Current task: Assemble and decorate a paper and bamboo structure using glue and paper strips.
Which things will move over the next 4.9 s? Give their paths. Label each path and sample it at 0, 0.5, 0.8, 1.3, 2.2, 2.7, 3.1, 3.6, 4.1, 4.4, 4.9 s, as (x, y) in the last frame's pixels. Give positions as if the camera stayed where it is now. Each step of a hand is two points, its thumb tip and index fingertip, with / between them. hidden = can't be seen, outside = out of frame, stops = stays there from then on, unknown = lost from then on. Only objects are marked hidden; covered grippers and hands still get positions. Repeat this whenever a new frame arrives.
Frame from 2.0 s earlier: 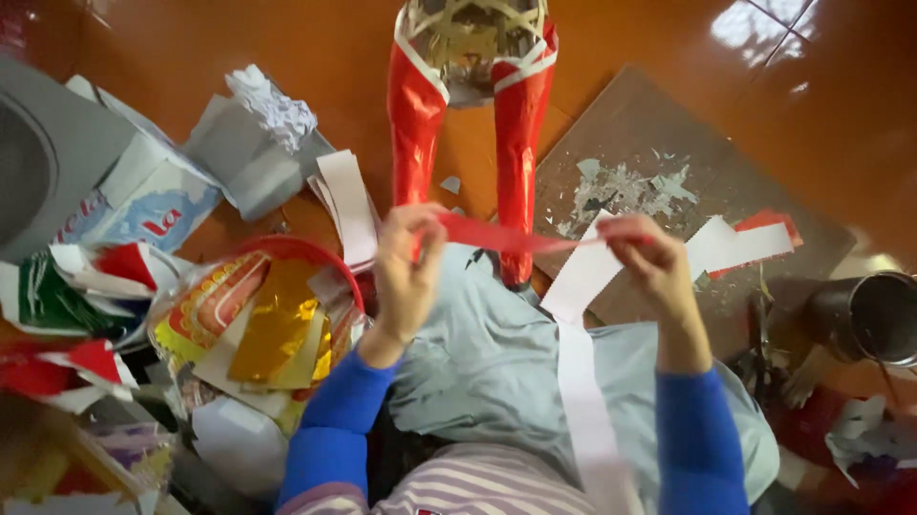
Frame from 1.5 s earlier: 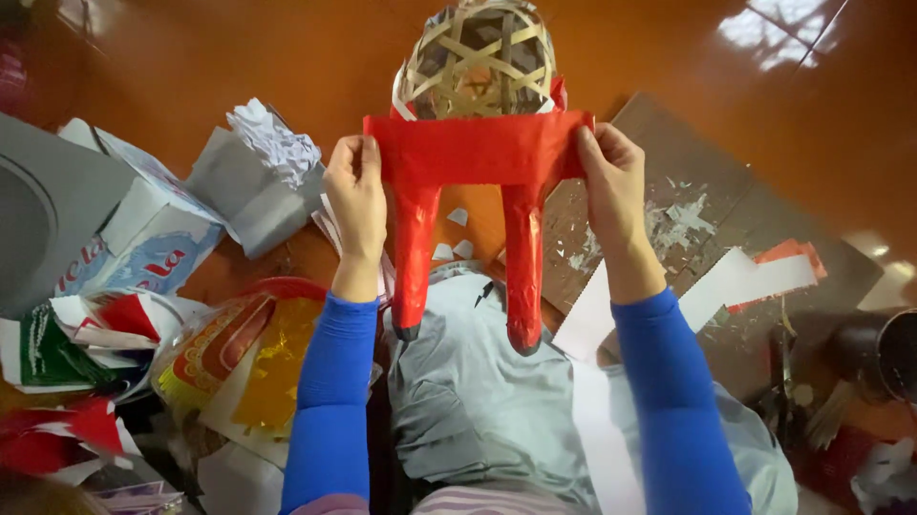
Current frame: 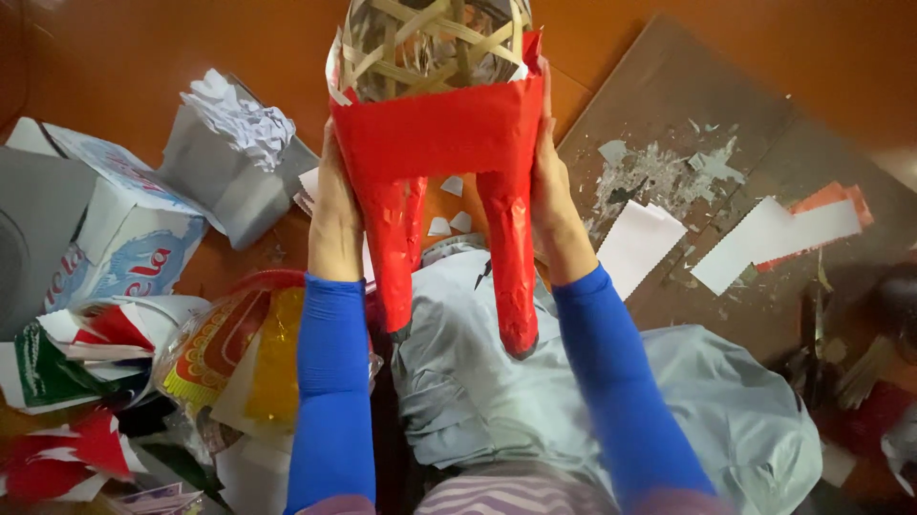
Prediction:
red paper strip with white back: (437, 132) (455, 125) (428, 113) stops
red paper strip with white back: hidden hidden hidden (662, 256) (651, 252) (619, 231) (621, 245) (612, 243) (617, 245) (614, 242) (610, 250)
stack of white-backed paper strips: (638, 248) (638, 248) (647, 239) (677, 257) (665, 257) (647, 262) (642, 255) (637, 244) (636, 246) (636, 237) (631, 243)
thin glue brush: hidden hidden hidden hidden hidden (869, 339) (681, 269) (647, 249) (607, 339) (658, 323) (639, 226)
left hand: (328, 116)/(373, 101) (370, 173)/(410, 164) (471, 261)/(495, 253) (619, 264)/(620, 257) (627, 282)/(627, 268) (593, 257)/(598, 247) (588, 265)/(594, 258) (584, 273)/(593, 274) (586, 264)/(597, 268) (583, 262)/(597, 267) (576, 277)/(587, 279)
right hand: (552, 118)/(515, 98) (571, 151)/(566, 112) (612, 274)/(633, 253) (649, 292)/(654, 273) outside (916, 337)/(900, 326) (700, 329)/(705, 303) (642, 317)/(658, 281) (626, 396)/(623, 375) (662, 387)/(665, 352) (645, 284)/(643, 252)

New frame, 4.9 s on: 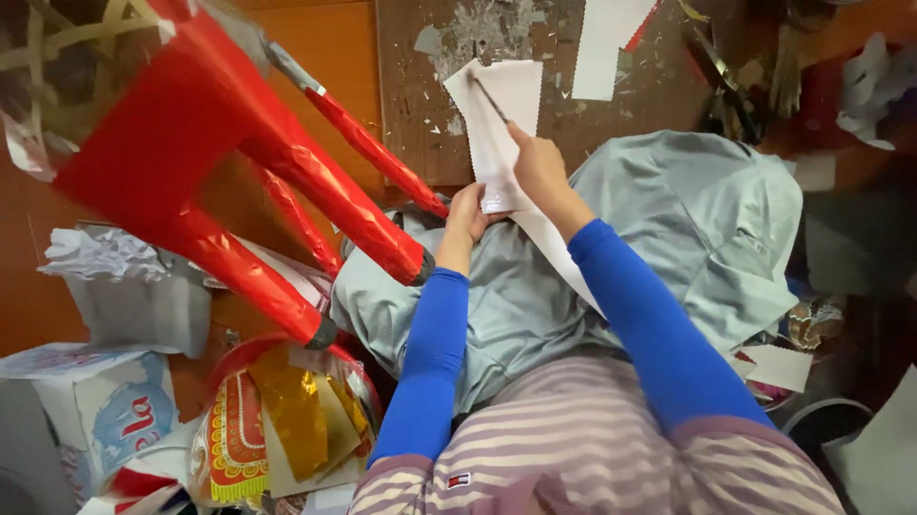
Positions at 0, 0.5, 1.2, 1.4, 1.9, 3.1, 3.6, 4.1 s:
red paper and bamboo horse figure: (165, 107) (165, 107) (165, 107) (165, 107) (165, 107) (165, 107) (165, 107) (120, 89)
red paper strip with white back: (497, 140) (493, 139) (494, 135) (496, 135) (490, 134) (399, 205) (117, 217) outside
stack of white-backed paper strips: (513, 122) (511, 110) (517, 121) (519, 124) (518, 111) (391, 141) stops
thin glue brush: (491, 103) (485, 91) outside outside hidden hidden hidden hidden
left hand: (482, 183)/(495, 179) (484, 183)/(496, 179) (483, 180)/(501, 174) (487, 180)/(503, 175) (484, 175)/(498, 172) (440, 211)/(423, 194) (56, 260)/(57, 258) outside
right hand: (530, 152)/(511, 124) (520, 143)/(502, 117) (785, 10)/outside (864, 28)/(841, 10) (529, 171)/(517, 157) (459, 185)/(458, 174) (304, 107)/(295, 95) outside

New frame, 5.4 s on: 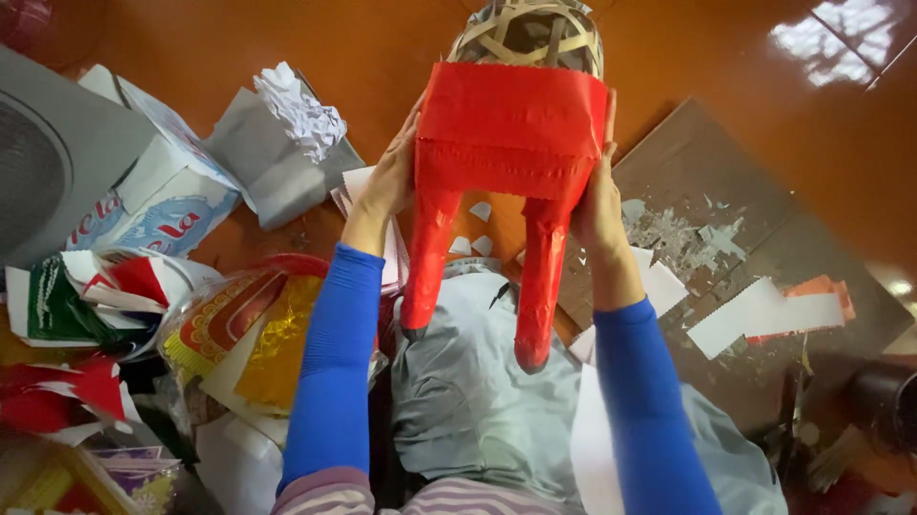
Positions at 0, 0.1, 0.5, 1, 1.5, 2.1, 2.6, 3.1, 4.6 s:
red paper and bamboo horse figure: (512, 129) (510, 129) (506, 132) (504, 136) (504, 133) (522, 153) stops
red paper strip with white back: (512, 107) (510, 107) (508, 109) (508, 114) (507, 113) (524, 125) stops
red paper strip with white back: hidden hidden hidden hidden hidden hidden (640, 278) (591, 293) (590, 307)
stack of white-backed paper strips: (652, 290) (652, 290) (652, 290) (652, 290) (652, 290) (652, 290) (675, 304) (666, 324) (666, 324)
left hand: (414, 123)/(434, 92) (414, 124)/(433, 94) (416, 127)/(429, 97) (407, 123)/(426, 100) (409, 126)/(428, 99) (410, 268)/(430, 263) (591, 322)/(597, 312) (582, 327)/(581, 324) (578, 336)/(578, 322)
right hand: (612, 149)/(578, 124) (608, 147)/(565, 132) (601, 147)/(566, 134) (597, 142)/(602, 99) (588, 151)/(568, 129) (577, 296)/(581, 287) (619, 320)/(619, 314) (591, 344)/(595, 315) (872, 464)/(884, 456)

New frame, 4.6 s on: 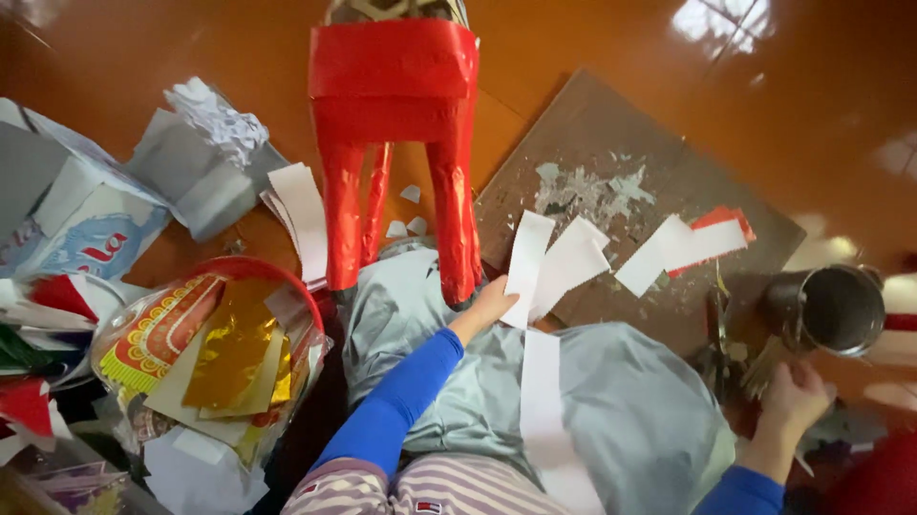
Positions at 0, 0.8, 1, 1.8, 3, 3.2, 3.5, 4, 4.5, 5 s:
red paper strip with white back: (526, 267) (534, 244) (523, 252) (530, 250) (529, 255) (542, 230) (542, 233) (529, 261) (536, 268) (512, 263)
thin glue brush: hidden hidden (578, 273) (538, 333) (538, 218) (505, 189) (498, 194) (550, 240) hidden hidden
right hand: (784, 365)/(794, 356) (685, 342)/(682, 329) (601, 320)/(598, 295) (570, 383)/(565, 360) (554, 264)/(551, 237) (527, 238)/(523, 221) (521, 242)/(516, 222) (559, 258)/(555, 241) (781, 335)/(775, 335) (512, 331)/(506, 309)

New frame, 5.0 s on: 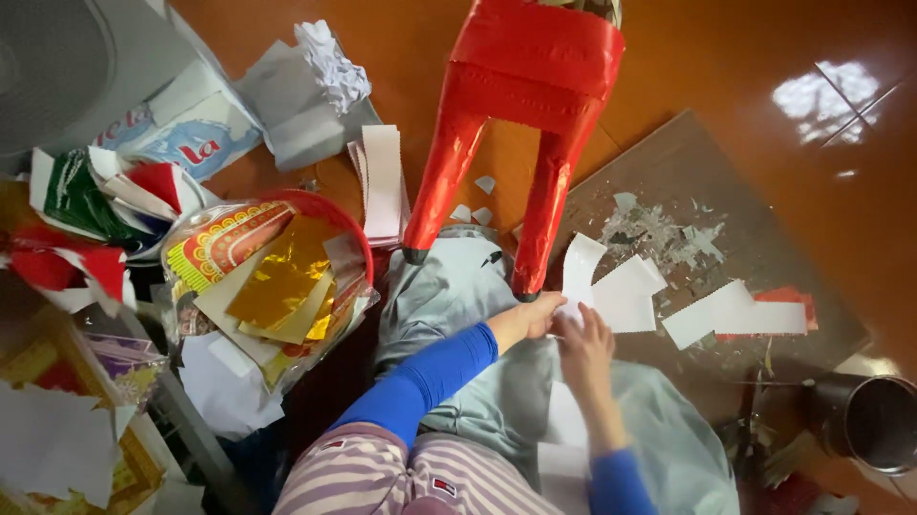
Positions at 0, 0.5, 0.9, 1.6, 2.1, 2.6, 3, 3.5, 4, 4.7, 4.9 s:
red paper and bamboo horse figure: (530, 79) (530, 79) (530, 79) (522, 47) (520, 49) (514, 51) (499, 47) (470, 52) (489, 43) (536, 57) (508, 58)
red paper strip with white back: (521, 100) (521, 100) (521, 100) (506, 95) (502, 101) (493, 106) (475, 100) (440, 107) (463, 95) (523, 81) hidden
red paper strip with white back: (537, 43) (537, 43) (537, 43) (518, 48) (517, 55) (510, 60) (495, 52) (463, 62) (484, 50) (541, 41) hidden
red paper strip with white back: (579, 275) (600, 292) (601, 269) outside outside outside outside outside outside hidden hidden
left hand: (571, 297)/(579, 298) (582, 312)/(582, 284) (562, 247)/(573, 239) outside outside (444, 4)/outside (430, 17)/(450, 5) (438, 46)/(426, 9) outside (466, 175)/(456, 105) (455, 157)/(446, 121)
right hand: (562, 338)/(564, 315) (601, 323)/(602, 315) (629, 294)/(629, 277) (630, 7)/(619, 25) (611, 22)/outside (604, 31)/outside (587, 60)/(616, 20) (601, 85)/(618, 46) (568, 43)/(595, 1) (541, 201)/(569, 137) (535, 190)/(574, 124)

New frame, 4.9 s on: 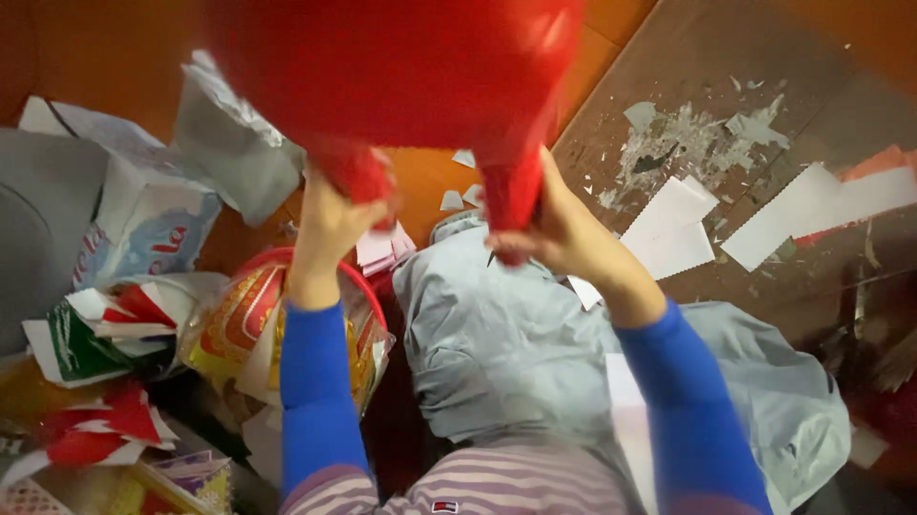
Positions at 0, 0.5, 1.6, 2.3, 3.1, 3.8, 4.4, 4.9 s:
red paper and bamboo horse figure: (401, 72) (393, 129) (362, 68) (380, 108) (378, 74) (381, 90) (329, 70) (329, 70)
stack of white-backed paper strips: (666, 232) (666, 232) (666, 232) (666, 232) (666, 232) (666, 232) (607, 218) (600, 219)
left hand: (396, 202)/(370, 162) (398, 173)/(386, 161) (459, 223)/(450, 205) (477, 193)/(462, 171) (470, 172)/(458, 144) (475, 179)/(465, 158) (488, 218)/(485, 216) (542, 232)/(545, 210)
right hand: (491, 237)/(509, 133) (489, 187)/(490, 164) outside (529, 173)/(523, 148) (430, 99)/(438, 87) (483, 142)/(493, 100) (579, 252)/(580, 243) (635, 253)/(645, 253)

